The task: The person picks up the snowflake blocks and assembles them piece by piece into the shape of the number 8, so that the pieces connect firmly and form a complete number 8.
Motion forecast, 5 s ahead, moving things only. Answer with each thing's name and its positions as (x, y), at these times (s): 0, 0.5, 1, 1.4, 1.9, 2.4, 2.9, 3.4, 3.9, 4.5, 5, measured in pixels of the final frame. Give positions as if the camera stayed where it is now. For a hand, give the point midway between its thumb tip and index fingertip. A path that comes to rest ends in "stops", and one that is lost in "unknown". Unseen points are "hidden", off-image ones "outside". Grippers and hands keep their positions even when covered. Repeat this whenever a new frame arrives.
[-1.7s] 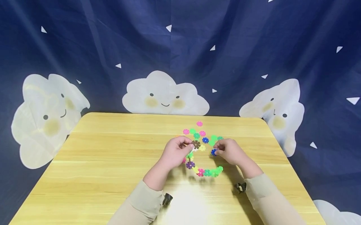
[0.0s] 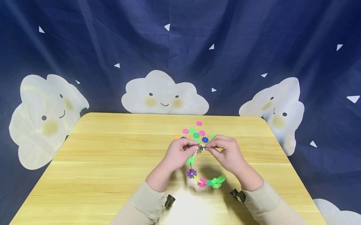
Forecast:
multicolored snowflake block assembly: (192, 173) (198, 168) (196, 165) (195, 164) (193, 162) (191, 164) (190, 167) (193, 170) (199, 172) (197, 173) (197, 175)
blue snowflake block: (204, 148) (200, 145) (201, 149) (200, 148) (198, 146) (199, 147) (200, 149) (193, 150) (188, 149) stops
teal snowflake block: hidden (221, 138) (220, 142) (219, 147) (208, 146) (206, 146) (204, 146) (199, 145) (195, 142) stops
left hand: (198, 149) (196, 147) (196, 149) (196, 149) (194, 147) (195, 148) (198, 148) (195, 145) (191, 143) stops
right hand: (204, 149) (221, 137) (220, 143) (219, 147) (210, 147) (206, 146) (205, 148) (216, 134) (209, 142) (214, 148) (206, 145)

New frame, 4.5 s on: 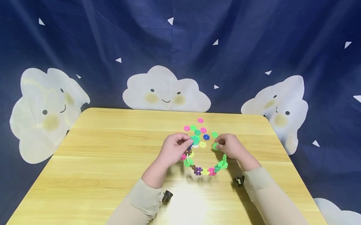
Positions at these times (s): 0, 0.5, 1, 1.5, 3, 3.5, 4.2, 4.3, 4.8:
multicolored snowflake block assembly: (198, 171) (198, 172) (198, 175) (198, 178) (202, 167) (200, 164) (198, 161) (198, 161) (196, 163)
teal snowflake block: (195, 141) (197, 140) (197, 140) (197, 140) (197, 149) hidden hidden hidden hidden
light green snowflake block: (215, 146) (207, 142) (205, 140) (204, 140) (203, 145) (202, 146) (200, 141) stops
light green snowflake block: (215, 135) (215, 135) (215, 135) (215, 135) (215, 135) (215, 139) (211, 140) (210, 141) (205, 143)
right hand: (215, 146) (208, 143) (206, 142) (206, 142) (219, 132) (214, 140) (212, 140) (211, 141) (207, 143)

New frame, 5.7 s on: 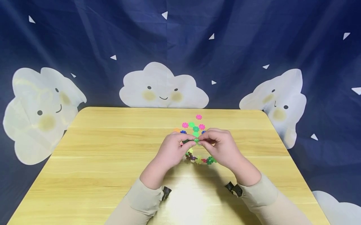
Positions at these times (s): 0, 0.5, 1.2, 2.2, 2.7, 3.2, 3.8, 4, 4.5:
multicolored snowflake block assembly: (194, 159) (198, 172) (198, 171) (197, 175) (199, 180) (202, 167) (197, 168) (196, 167) (195, 166)
light green snowflake block: (197, 141) (192, 136) (191, 135) (193, 137) (194, 140) hidden hidden hidden hidden
yellow snowflake block: (202, 142) (202, 142) (204, 145) (199, 139) (199, 141) (194, 144) stops
white snowflake block: hidden (194, 141) (194, 141) (194, 141) (194, 141) (194, 141) (195, 141) (200, 144) (201, 141)
left hand: (195, 142) (187, 139) (185, 138) (189, 141) (191, 143) stops

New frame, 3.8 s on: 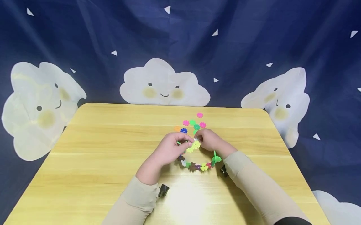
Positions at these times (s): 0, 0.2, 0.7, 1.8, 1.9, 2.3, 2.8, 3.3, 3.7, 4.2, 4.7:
white snowflake block: (197, 140) (201, 143) (204, 140) (199, 141) (197, 141) (193, 139) (188, 139) (189, 137) (193, 140) stops
left hand: (192, 144) (192, 143) (192, 142) (194, 141) (196, 142) (189, 140) (184, 138) (185, 138) (189, 140) (189, 140) (192, 141)
right hand: (197, 142) (200, 145) (205, 139) (199, 141) (198, 141) (210, 132) (203, 139) (202, 145) (200, 145) stops

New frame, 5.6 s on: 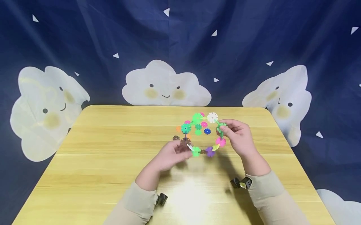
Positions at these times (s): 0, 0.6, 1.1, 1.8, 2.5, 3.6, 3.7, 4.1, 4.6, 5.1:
multicolored snowflake block assembly: (210, 151) (196, 137) (194, 127) (198, 126) (200, 128) (189, 120) (188, 119) (189, 122) (195, 126) (195, 125)
blue snowflake block: (186, 136) (170, 127) (167, 121) (173, 121) (175, 122) (162, 120) (161, 120) (163, 120) (167, 122) (168, 121)
teal snowflake block: (186, 128) (168, 120) (165, 115) (170, 114) (174, 115) (159, 114) (158, 114) (159, 113) (164, 115) (165, 115)
light green snowflake block: (191, 123) (171, 113) (167, 109) (173, 109) (176, 110) (160, 109) (158, 109) (160, 107) (165, 110) (166, 109)
light green snowflake block: (197, 118) (176, 108) (170, 103) (176, 103) (180, 104) (162, 103) (160, 102) (162, 101) (167, 103) (168, 104)
yellow snowflake block: (205, 118) (183, 107) (176, 100) (182, 100) (186, 102) (166, 98) (164, 98) (167, 97) (172, 100) (173, 99)
white snowflake block: (213, 117) (190, 104) (182, 97) (187, 98) (192, 99) (171, 94) (169, 93) (172, 93) (178, 97) (179, 96)
yellow snowflake block: (191, 148) (191, 148) (191, 150) (196, 135) (196, 136) (185, 129) (184, 128) (184, 130) (190, 134) (191, 133)
pink snowflake block: (184, 151) (184, 151) (184, 151) (184, 151) (184, 151) (184, 151) (183, 152) (184, 155) (195, 144) (199, 136)
left hand: (189, 150) (182, 144) (182, 135) (187, 134) (189, 137) (180, 131) (178, 130) (178, 132) (183, 134) (183, 134)

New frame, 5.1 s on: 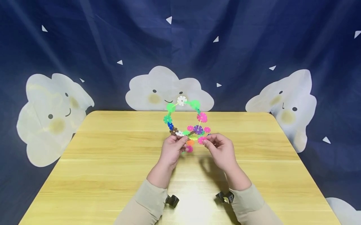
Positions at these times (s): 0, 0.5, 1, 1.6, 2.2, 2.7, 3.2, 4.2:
multicolored snowflake block assembly: (198, 129) (200, 131) (200, 131) (205, 128) (185, 130) (171, 136) (169, 136) (172, 138)
blue snowflake block: (170, 126) (172, 126) (171, 127) (179, 128) (170, 146) hidden hidden hidden
teal snowflake block: (168, 119) (169, 119) (167, 121) (174, 123) (166, 143) hidden hidden hidden
light green snowflake block: (169, 114) (170, 114) (169, 115) (174, 117) (162, 137) hidden hidden hidden
light green snowflake block: (171, 108) (173, 107) (171, 109) (173, 111) (160, 132) hidden hidden hidden
yellow snowflake block: (176, 104) (178, 104) (177, 105) (176, 107) (160, 127) hidden hidden hidden
white snowflake block: (182, 101) (184, 101) (182, 102) (180, 102) (161, 122) (151, 132) (152, 137) (156, 141)
yellow snowflake block: (193, 137) (194, 138) (195, 140) (202, 137) hidden hidden hidden hidden
pink snowflake block: (202, 141) (202, 140) (202, 141) (209, 137) (202, 144) (193, 137) (191, 137) (194, 139)
pink snowflake block: (190, 149) (190, 149) (190, 149) (190, 149) (190, 149) (190, 149) (191, 152) (202, 139)
left hand: (186, 139) (187, 139) (189, 140) (192, 145) (203, 145) (189, 136) (188, 135) (191, 136)
right hand: (203, 141) (204, 141) (202, 142) (210, 138) (202, 145) (194, 146) (191, 155) (204, 139)

